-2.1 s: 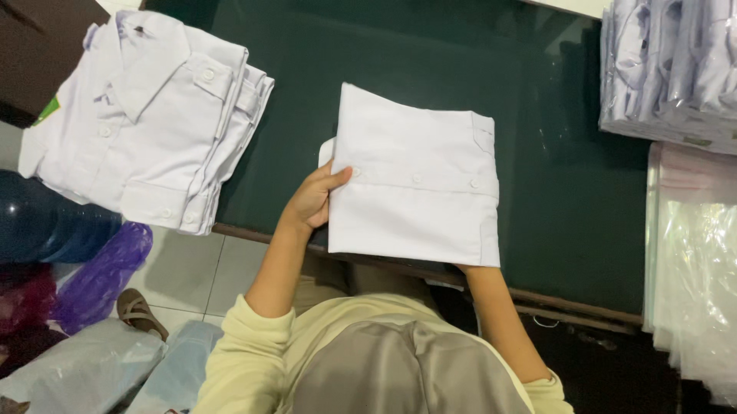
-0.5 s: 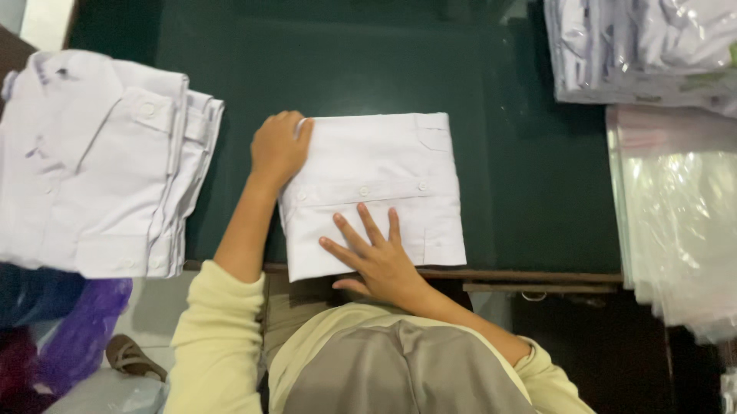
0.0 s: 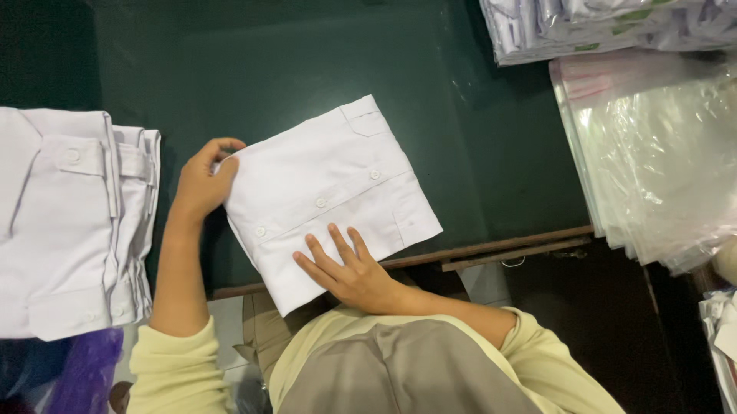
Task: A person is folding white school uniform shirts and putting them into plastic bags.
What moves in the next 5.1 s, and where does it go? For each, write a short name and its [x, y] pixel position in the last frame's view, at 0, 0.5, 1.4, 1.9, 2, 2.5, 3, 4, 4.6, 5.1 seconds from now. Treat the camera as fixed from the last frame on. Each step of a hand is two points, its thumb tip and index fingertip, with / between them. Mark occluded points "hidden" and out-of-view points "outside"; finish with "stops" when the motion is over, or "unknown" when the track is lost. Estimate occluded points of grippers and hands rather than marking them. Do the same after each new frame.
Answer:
white uniform shirt with green badge: [329, 201] [329, 202] [355, 154] [359, 152] [359, 151] [359, 153] [357, 152] [361, 151] [352, 145] [352, 145]
left hand: [234, 169]/[243, 152] [245, 164]/[248, 143] [270, 111]/[266, 122] [280, 104]/[268, 114] [275, 104]/[268, 112] [277, 99]/[273, 106] [267, 101]/[269, 109] [274, 113]/[281, 76] [332, 124]/[320, 84] [249, 207]/[224, 180]
right hand: [319, 278]/[296, 262] [329, 265]/[304, 262] [394, 98]/[394, 102] [402, 88]/[411, 94] [404, 87]/[413, 87] [409, 81]/[413, 77] [406, 84]/[434, 71] [407, 87]/[424, 77] [370, 101]/[380, 64] [624, 148]/[636, 146]

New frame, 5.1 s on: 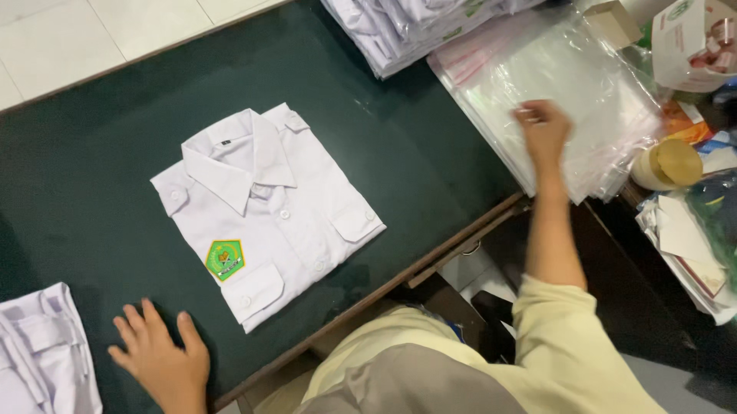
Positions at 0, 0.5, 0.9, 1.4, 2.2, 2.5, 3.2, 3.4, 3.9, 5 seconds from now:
white uniform shirt with green badge: [271, 213] [271, 213] [271, 213] [271, 213] [271, 213] [258, 213] [378, 193] [372, 200] [387, 199] [399, 208]
clear plastic bag: [547, 103] [545, 110] [497, 134] [243, 271] [206, 278] [206, 281] [171, 281] [160, 272] stops
left hand: [183, 323]/[146, 308] [182, 331]/[154, 315] [162, 350]/[140, 335] [324, 378]/[250, 337] [285, 357]/[279, 345] [297, 355]/[276, 341] [236, 357]/[228, 326] [271, 317]/[242, 305] [313, 278]/[305, 260] [378, 213]/[332, 214]
right hand: [512, 116]/[520, 110] [568, 130]/[557, 129] [472, 151]/[471, 154] [261, 314]/[271, 316] [345, 207]/[349, 185] [331, 224]/[359, 187] [427, 161]/[427, 136] [367, 166]/[384, 112] [395, 172]/[423, 147] [421, 189]/[429, 155]

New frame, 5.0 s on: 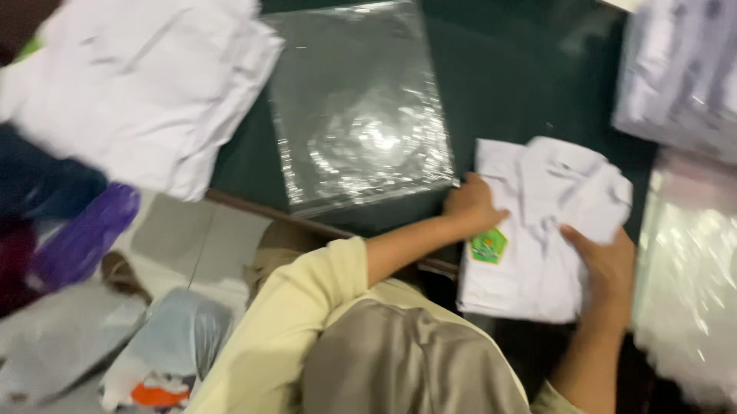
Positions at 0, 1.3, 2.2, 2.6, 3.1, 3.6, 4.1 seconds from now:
white uniform shirt with green badge: [541, 232] [532, 226] [566, 232] [558, 264] [496, 249] [489, 243] [488, 215]
clear plastic bag: [359, 106] [359, 106] [351, 130] [379, 123] [400, 137] [399, 144] [468, 139]
left hand: [511, 220]/[471, 187] [519, 209]/[496, 176] [336, 249]/[366, 215] [405, 212]/[419, 190] [437, 196]/[451, 176] [471, 231]/[500, 205] [515, 276]/[545, 270]
right hand: [565, 237]/[595, 220] [504, 248]/[556, 213] [563, 236]/[567, 237] [555, 262]/[549, 259] [488, 269]/[489, 248] [473, 258]/[478, 230] [484, 251]/[485, 247]

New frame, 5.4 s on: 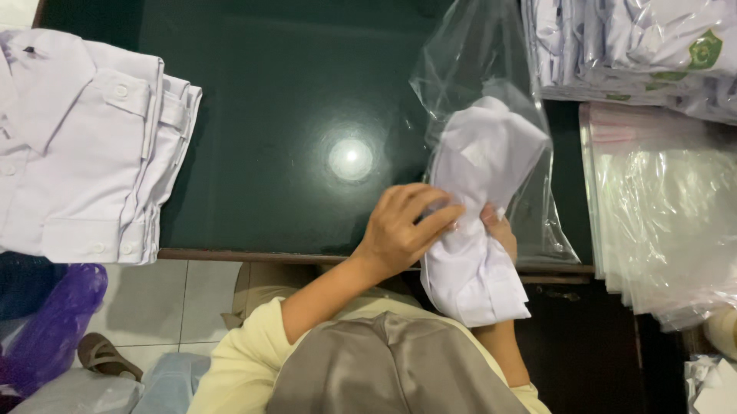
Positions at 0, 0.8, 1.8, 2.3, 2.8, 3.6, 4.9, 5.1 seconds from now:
white uniform shirt with green badge: [480, 209] [517, 213] [562, 202] [594, 211] [420, 182] [429, 196] [429, 197] [423, 195]
clear plastic bag: [489, 144] [533, 157] [582, 191] [607, 213] [424, 183] [429, 196] [429, 197] [423, 195]
left hand: [456, 231]/[463, 218] [439, 234]/[461, 224] [446, 271]/[474, 256] [401, 266]/[425, 248] [374, 208]/[382, 198] [373, 213]/[375, 207] [371, 178]/[349, 170] [364, 168]/[339, 163]
right hand: [488, 217]/[491, 205] [488, 216]/[493, 207] [486, 187]/[496, 178] [499, 180]/[513, 174] [409, 185]/[427, 165] [386, 225]/[372, 189] [373, 224]/[358, 197] [403, 205]/[397, 170]

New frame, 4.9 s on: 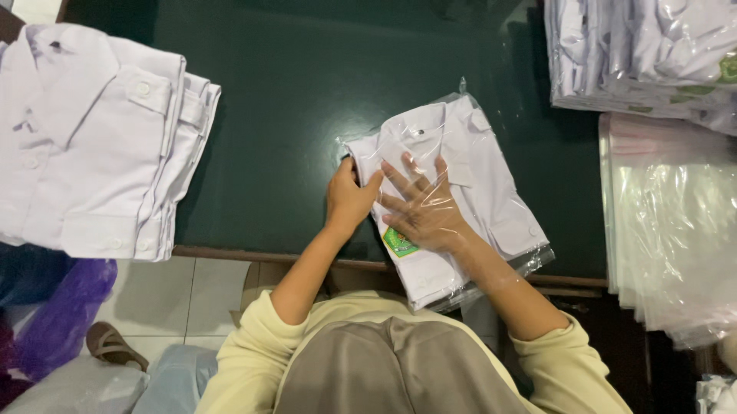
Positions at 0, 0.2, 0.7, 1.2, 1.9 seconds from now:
white uniform shirt with green badge: [444, 200] [439, 198] [435, 190] [420, 180] [411, 165]
clear plastic bag: [444, 200] [439, 198] [435, 190] [420, 180] [411, 169]
left hand: [386, 180]/[364, 170] [380, 170]/[354, 163] [422, 252]/[402, 235] [398, 284]/[385, 250] [389, 261]/[377, 239]
right hand: [386, 226]/[372, 198] [418, 207]/[413, 172] [438, 186]/[468, 151] [401, 255]/[392, 218] [396, 250]/[388, 211]

